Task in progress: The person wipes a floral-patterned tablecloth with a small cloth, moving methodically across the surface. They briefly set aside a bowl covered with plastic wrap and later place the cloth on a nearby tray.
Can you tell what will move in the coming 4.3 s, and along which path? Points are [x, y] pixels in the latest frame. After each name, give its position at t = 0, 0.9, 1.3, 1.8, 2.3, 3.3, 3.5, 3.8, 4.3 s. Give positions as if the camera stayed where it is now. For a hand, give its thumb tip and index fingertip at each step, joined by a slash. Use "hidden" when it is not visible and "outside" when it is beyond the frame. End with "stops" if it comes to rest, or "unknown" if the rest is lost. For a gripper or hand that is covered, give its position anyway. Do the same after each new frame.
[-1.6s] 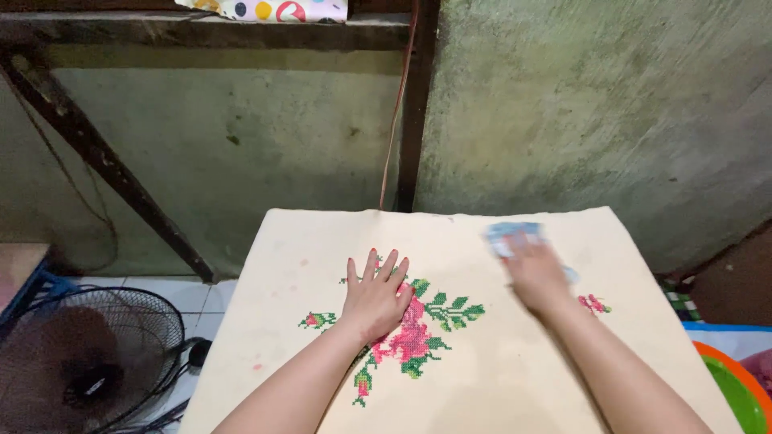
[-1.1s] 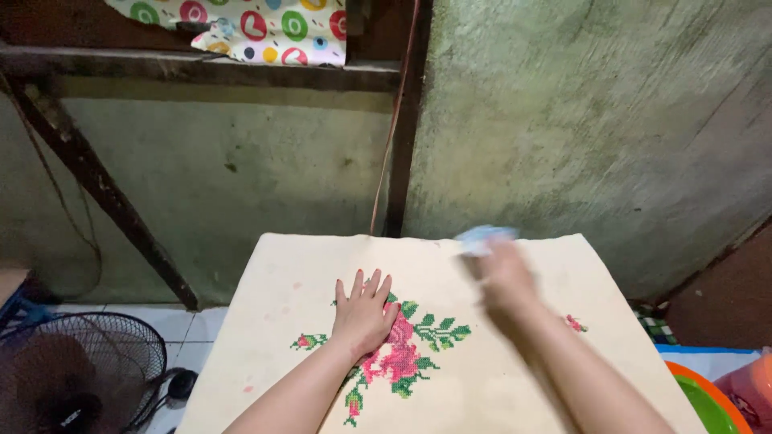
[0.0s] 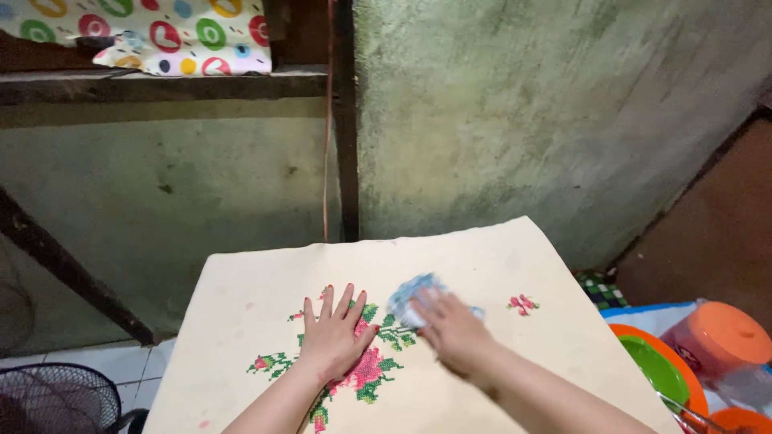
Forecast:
blue and white plaid cloth: [428, 306] [435, 326] [575, 295] [444, 353] [595, 311] [494, 387] [454, 419] [600, 391] [488, 355]
left hand: [377, 324]/[364, 293] [408, 359]/[394, 320] [407, 361]/[397, 316] [421, 383]/[411, 330] [422, 385]/[414, 333] outside/[408, 383] outside/[411, 403] outside/[412, 404] outside/[401, 413]
right hand: [421, 329]/[415, 299] [429, 353]/[419, 321] [561, 314]/[565, 283] [442, 379]/[433, 344] [580, 319]/[581, 300] [514, 400]/[514, 363] outside/[438, 413] [578, 433]/[581, 377] [489, 396]/[485, 350]

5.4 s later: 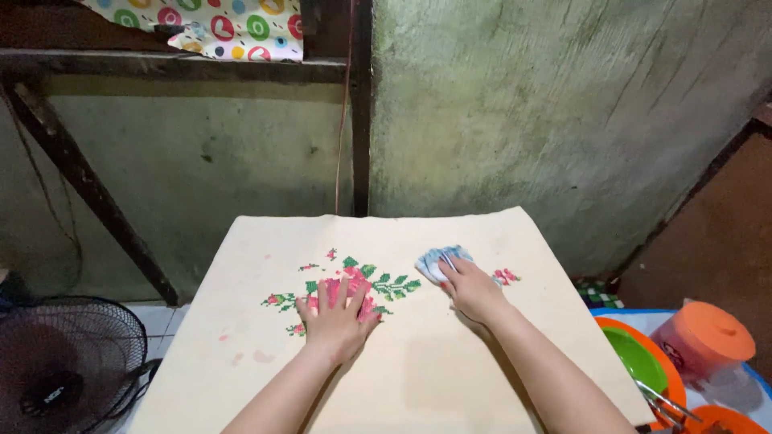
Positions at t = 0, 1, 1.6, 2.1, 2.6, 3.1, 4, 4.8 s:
blue and white plaid cloth: [449, 268] [381, 309] [393, 310] [391, 309] [339, 314] [293, 321] [267, 344] [358, 373]
left hand: [377, 307]/[365, 281] [357, 294]/[355, 275] [373, 311]/[359, 286] [428, 312]/[403, 286] [359, 323]/[344, 296] [329, 316]/[305, 296] [276, 375]/[285, 324] [372, 401]/[366, 353]
right hand: [447, 279]/[442, 259] [383, 311]/[379, 290] [432, 289]/[432, 272] stops

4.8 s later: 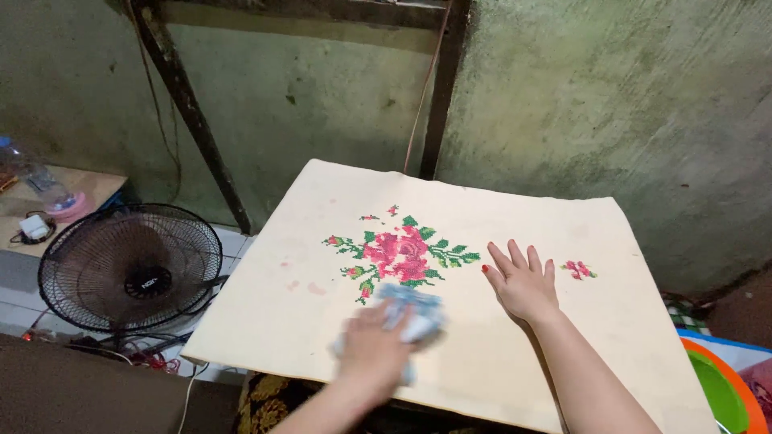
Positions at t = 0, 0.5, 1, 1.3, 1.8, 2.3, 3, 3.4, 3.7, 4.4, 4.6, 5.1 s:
blue and white plaid cloth: [398, 325] [257, 261] [388, 271] [220, 256] [448, 263] [282, 220] [392, 210] [317, 179] [465, 218] [341, 167] [454, 236] [315, 201]
left hand: [407, 353]/[410, 309] [286, 271]/[263, 251] [410, 285]/[401, 259] [241, 241]/[224, 240] [467, 263]/[460, 240] [302, 217]/[292, 210] [406, 218]/[402, 201] [339, 181]/[321, 178] [472, 223]/[481, 207] [359, 175]/[348, 177] [450, 234]/[446, 226] [328, 217]/[326, 193]

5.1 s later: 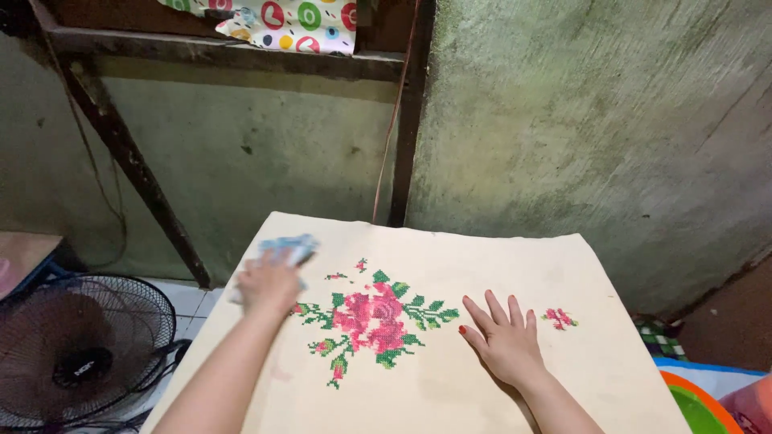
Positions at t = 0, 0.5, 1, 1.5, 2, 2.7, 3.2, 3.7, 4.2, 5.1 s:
blue and white plaid cloth: [277, 262] [446, 346] [217, 288] [434, 359] [230, 309] [258, 363] [425, 403] [183, 401] [424, 340] [518, 371]
left hand: [293, 277]/[290, 249] [448, 362]/[457, 330] [250, 294]/[242, 271] [434, 383]/[443, 348] [249, 313]/[245, 293] [262, 413]/[284, 346] outside/[426, 384] [191, 421]/[198, 372] [429, 367]/[429, 329] [379, 326]/[381, 301]
right hand: [463, 328]/[466, 300] [481, 343]/[467, 300] [465, 328]/[466, 300] stops

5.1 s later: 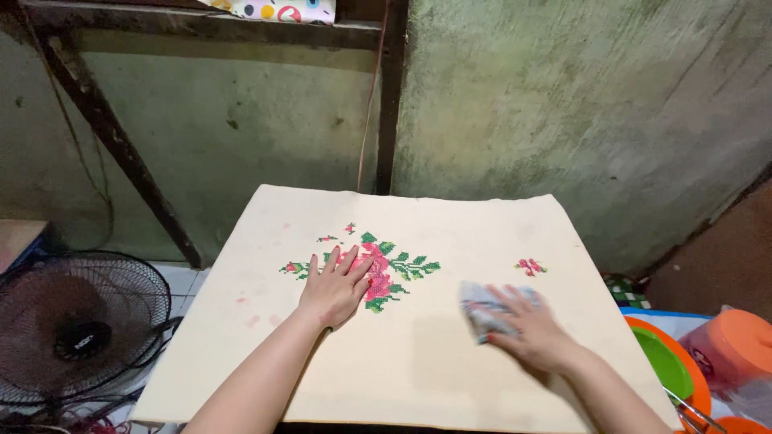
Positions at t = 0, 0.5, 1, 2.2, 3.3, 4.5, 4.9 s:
blue and white plaid cloth: [497, 312] [427, 292] [582, 280] [506, 262] [406, 357] [406, 354] [413, 356]
left hand: [370, 276]/[371, 257] [370, 278]/[373, 260] [369, 277]/[373, 260] [375, 276]/[372, 255] [362, 354]/[366, 329] [393, 350]/[364, 312] [388, 351]/[362, 313]
right hand: [488, 335]/[472, 307] [431, 303]/[427, 277] [557, 285]/[566, 267] [500, 260]/[498, 256] [381, 375]/[380, 333] [420, 336]/[419, 318] [380, 314]/[378, 319]

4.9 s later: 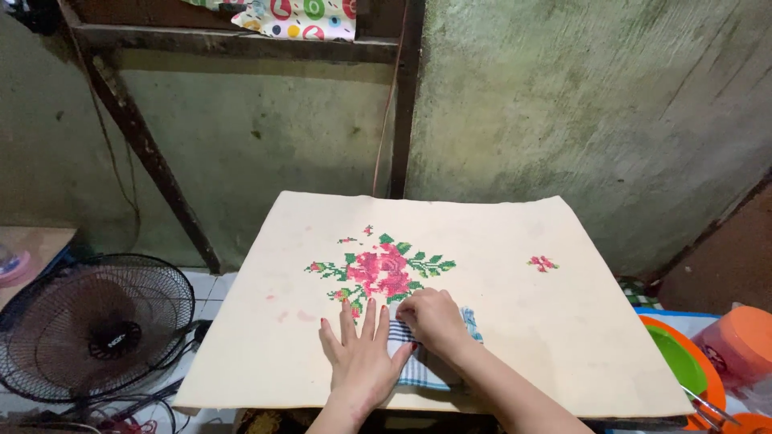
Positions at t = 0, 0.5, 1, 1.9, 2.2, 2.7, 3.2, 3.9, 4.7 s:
blue and white plaid cloth: [432, 347] [432, 347] [432, 347] [492, 351] [605, 396] outside outside outside outside
left hand: [410, 341]/[384, 307] [413, 340]/[385, 306] [411, 337]/[388, 311] [456, 345]/[456, 311] [553, 386]/[560, 347] outside outside outside outside
right hand: [400, 309]/[398, 315] [481, 270]/[488, 288] [469, 315]/[472, 291] [512, 345]/[528, 299] [621, 390]/[640, 355] outside outside outside outside

